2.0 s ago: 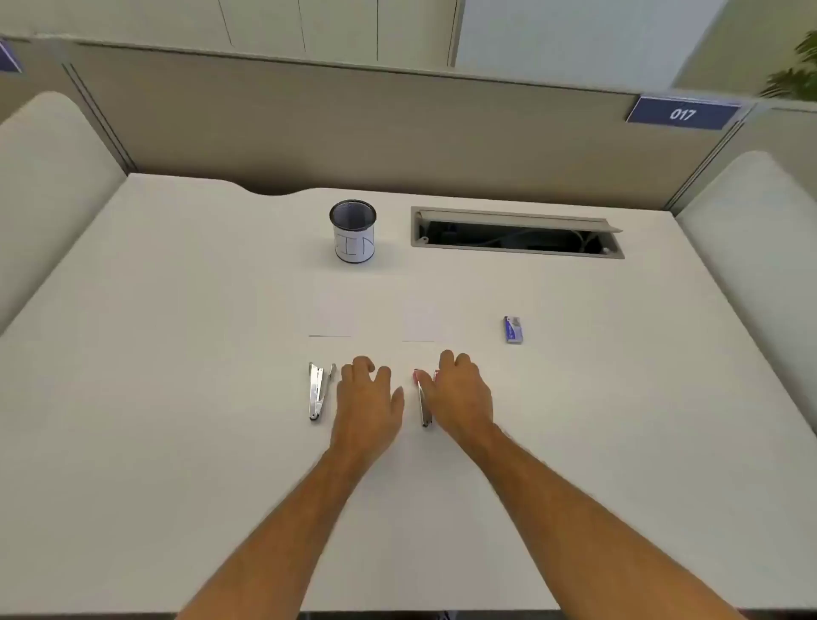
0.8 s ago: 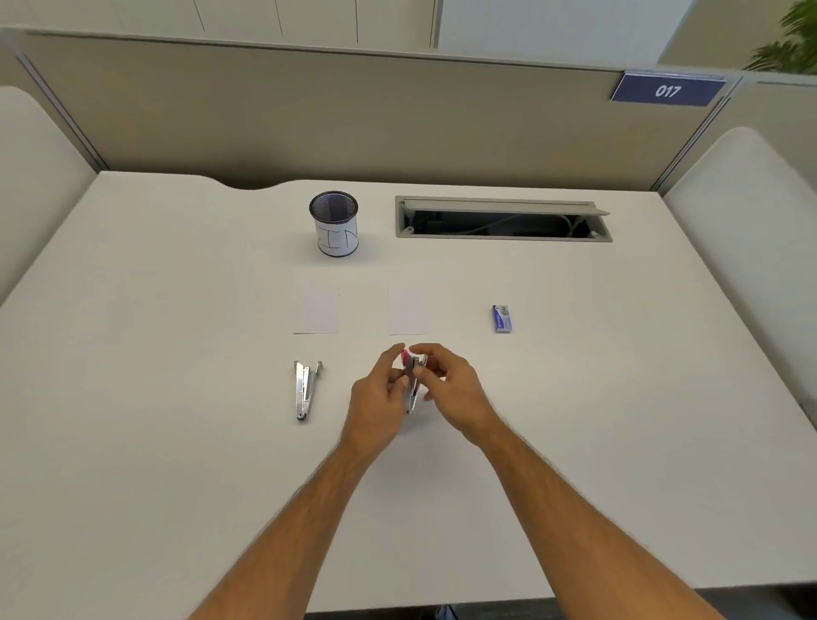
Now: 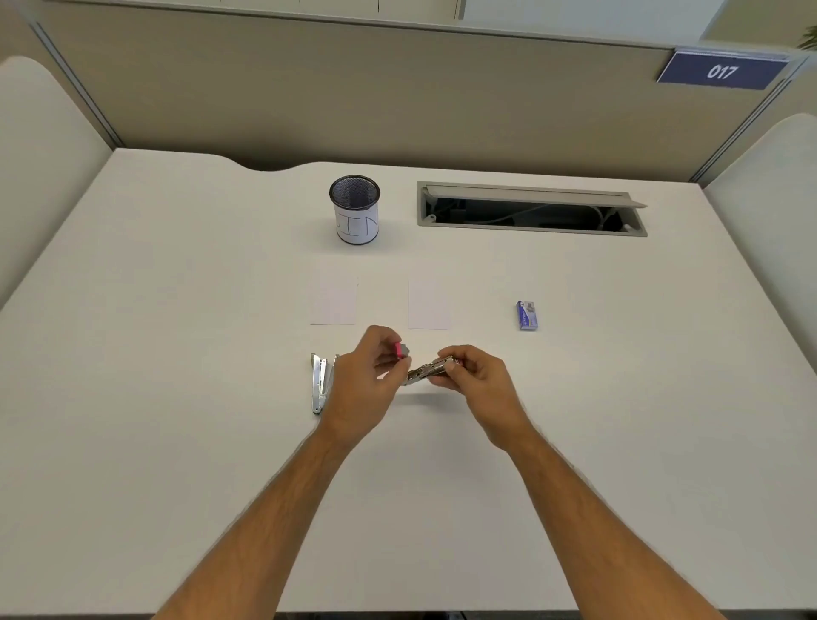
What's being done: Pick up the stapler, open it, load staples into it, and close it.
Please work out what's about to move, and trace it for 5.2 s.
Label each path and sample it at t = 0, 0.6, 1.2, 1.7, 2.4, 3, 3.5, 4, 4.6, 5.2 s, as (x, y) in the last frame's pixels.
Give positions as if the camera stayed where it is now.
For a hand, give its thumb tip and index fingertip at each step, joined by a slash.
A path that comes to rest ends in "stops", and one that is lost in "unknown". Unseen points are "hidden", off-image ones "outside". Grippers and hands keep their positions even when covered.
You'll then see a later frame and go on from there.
silver stapler with pink tips: (419, 369) (425, 381) (444, 372) (444, 374) (430, 375) (434, 366) (432, 365) (437, 367) (434, 361) (442, 351)
left hand: (403, 359)/(399, 350) (419, 392)/(420, 366) (439, 381)/(454, 355) (438, 371)/(431, 377) (432, 386)/(425, 387) (434, 386)/(417, 390) (429, 381)/(411, 385) (437, 383)/(421, 368) (431, 375)/(430, 372) (441, 366)/(439, 367)
right hand: (451, 366)/(440, 360) (455, 366)/(446, 354) (457, 362)/(445, 350) (453, 371)/(442, 362) (460, 355)/(459, 344) (454, 350)/(457, 331) (455, 365)/(449, 335) (460, 360)/(458, 340) (447, 365)/(455, 353) (463, 349)/(463, 325)

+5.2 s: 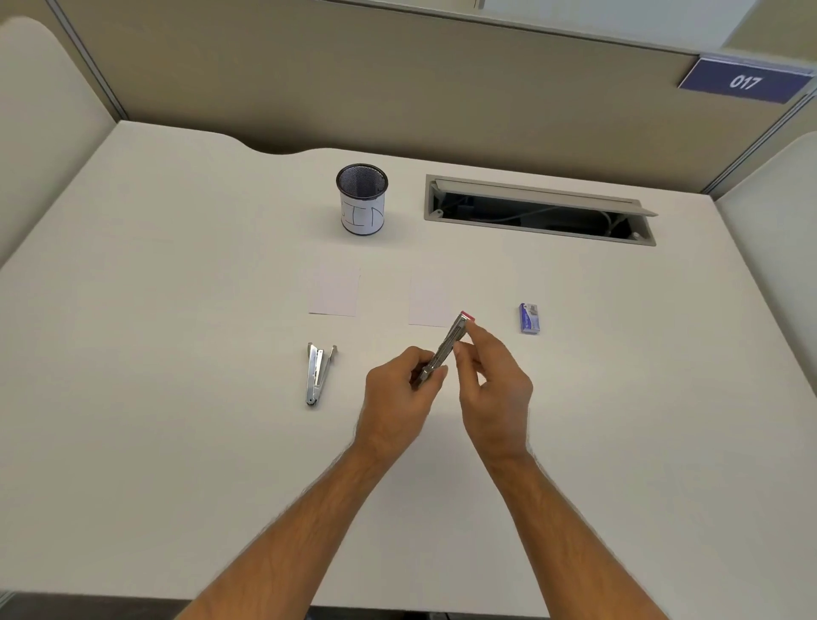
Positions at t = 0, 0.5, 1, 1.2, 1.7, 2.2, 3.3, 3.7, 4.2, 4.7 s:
right hand: (465, 348)/(466, 324) (473, 345)/(473, 327) (462, 353)/(460, 343) (477, 339)/(476, 325) (480, 335)/(480, 323) (476, 342)/(473, 334) (477, 338)/(479, 329) (472, 341)/(470, 331) (478, 326)/(483, 316) (478, 332)/(468, 319)

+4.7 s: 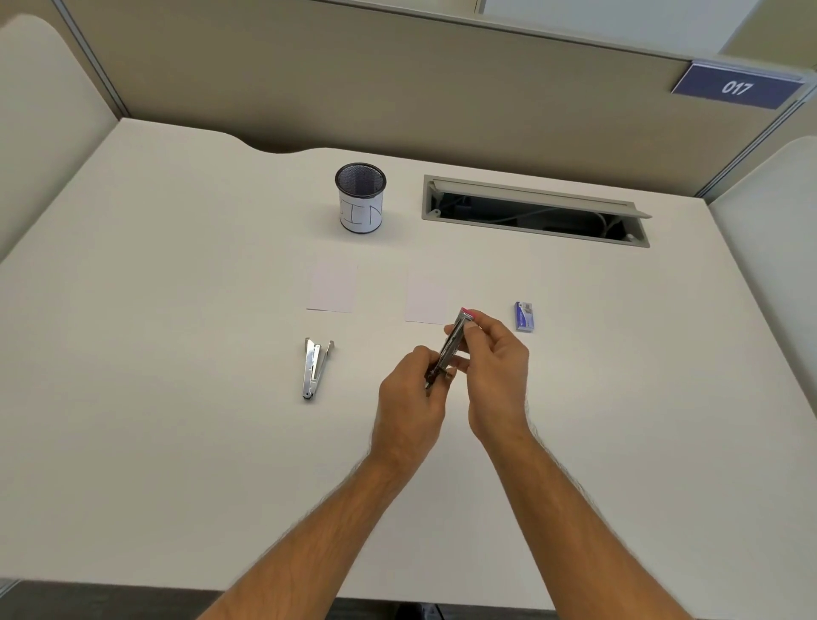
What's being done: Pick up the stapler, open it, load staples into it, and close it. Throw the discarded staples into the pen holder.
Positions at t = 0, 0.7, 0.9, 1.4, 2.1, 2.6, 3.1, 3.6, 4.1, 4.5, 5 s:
silver stapler with pink tips: (448, 346) (447, 345) (451, 351) (448, 351) (456, 352) (453, 353) (451, 353) (456, 348) (439, 361) (443, 363) (422, 398)
left hand: (446, 370)/(445, 369) (450, 365)/(439, 360) (451, 371)/(437, 370) (433, 375)/(437, 362) (448, 377)/(434, 379) (438, 377)/(436, 345) (432, 376)/(436, 348) (436, 376)/(438, 355) (432, 376)/(424, 379) (437, 381)/(434, 379) (406, 325)/(398, 329)
right hand: (472, 327)/(462, 314) (463, 342)/(473, 307) (468, 347)/(477, 330) (446, 372)/(434, 362) (457, 360)/(452, 351) (450, 365)/(443, 365) (444, 365)/(438, 369) (447, 369)/(441, 376) (462, 357)/(456, 362) (472, 354)/(463, 347) (442, 313)/(440, 307)

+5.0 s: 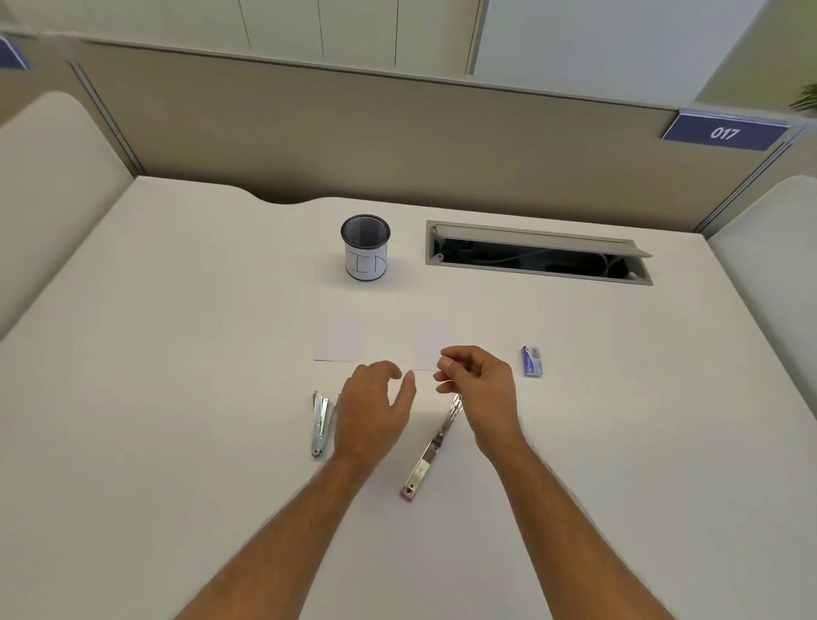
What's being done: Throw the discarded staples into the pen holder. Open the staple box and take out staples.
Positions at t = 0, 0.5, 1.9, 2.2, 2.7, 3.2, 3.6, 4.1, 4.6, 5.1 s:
small blue staple box: (531, 362) (531, 362) (525, 350) (520, 355) (494, 383) (483, 389) (480, 393) (475, 394) stops
left hand: (411, 377)/(403, 381) (346, 281)/(346, 295) (422, 320)/(423, 327) (469, 347)/(461, 351) (488, 379)/(475, 375) (469, 384)/(461, 382) (463, 382)/(458, 382) (476, 387)/(458, 377) stops
right hand: (446, 364)/(444, 357) (393, 286)/(392, 281) (518, 359)/(542, 356) (519, 362)/(532, 368) (486, 388)/(490, 391) (483, 405)/(490, 390) (496, 415)/(497, 395) (501, 409)/(507, 404) (507, 407)/(502, 404) (496, 401)/(494, 396)

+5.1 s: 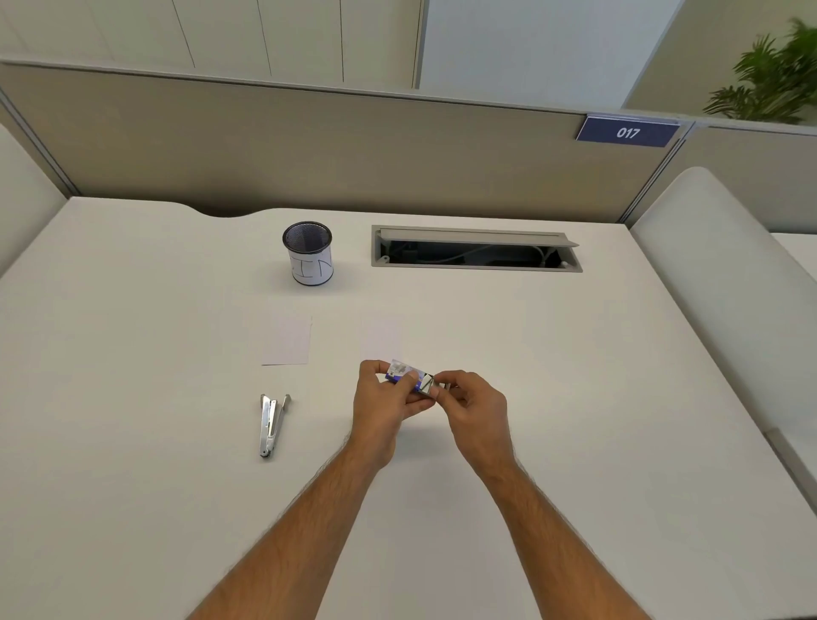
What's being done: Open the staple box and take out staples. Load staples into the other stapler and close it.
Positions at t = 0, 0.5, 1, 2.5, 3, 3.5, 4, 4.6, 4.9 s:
small blue staple box: (411, 378) (410, 379) (413, 379) (424, 376) (429, 372) (437, 378) (466, 370) (477, 338) (475, 337)
left hand: (415, 374)/(399, 366) (414, 374)/(398, 369) (413, 371)/(396, 366) (416, 371)/(419, 363) (423, 370)/(419, 352) (432, 380)/(429, 358) (425, 370)/(422, 355) (387, 364)/(400, 363) (391, 365)/(396, 361)
right hand: (435, 386)/(434, 382) (435, 387)/(437, 384) (448, 376)/(448, 374) (439, 390)/(436, 390) (443, 388)/(439, 385) (442, 387)/(448, 379) (461, 377)/(469, 377) (472, 345)/(482, 354) (469, 341)/(491, 344)

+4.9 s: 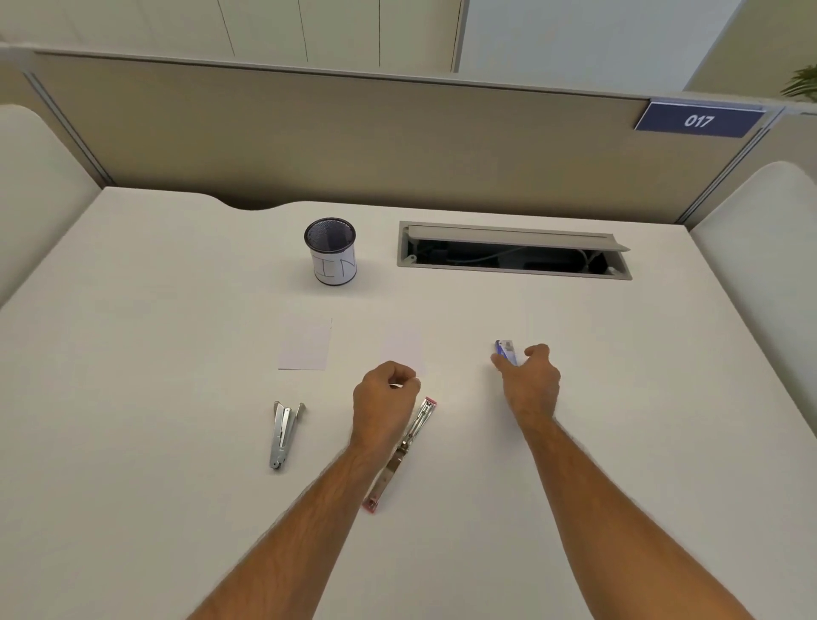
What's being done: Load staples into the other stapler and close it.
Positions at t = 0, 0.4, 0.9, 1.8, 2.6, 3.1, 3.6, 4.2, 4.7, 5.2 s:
silver stapler with pink tips: (401, 454) (401, 454) (401, 454) (396, 460) (409, 429) (405, 436) (405, 437) (407, 436) (412, 433) (398, 442)
short strip of staples: (396, 385) (432, 406) hidden hidden hidden hidden hidden hidden hidden hidden
left hand: (410, 382)/(416, 377) (420, 403)/(426, 404) (395, 418)/(399, 433) (398, 426)/(397, 450) (386, 442)/(391, 435) (385, 446)/(393, 440) (388, 444)/(393, 438) (386, 443)/(393, 435) (385, 442)/(395, 435) (397, 449)/(399, 453)
right hand: (499, 356)/(524, 360) (453, 375)/(427, 388) (409, 404)/(395, 393) (409, 440)/(400, 428) (433, 432)/(433, 434) (417, 437)/(415, 437) (417, 438)/(414, 437) (407, 457)/(402, 439) (426, 443)/(426, 437) (405, 438)/(397, 443)

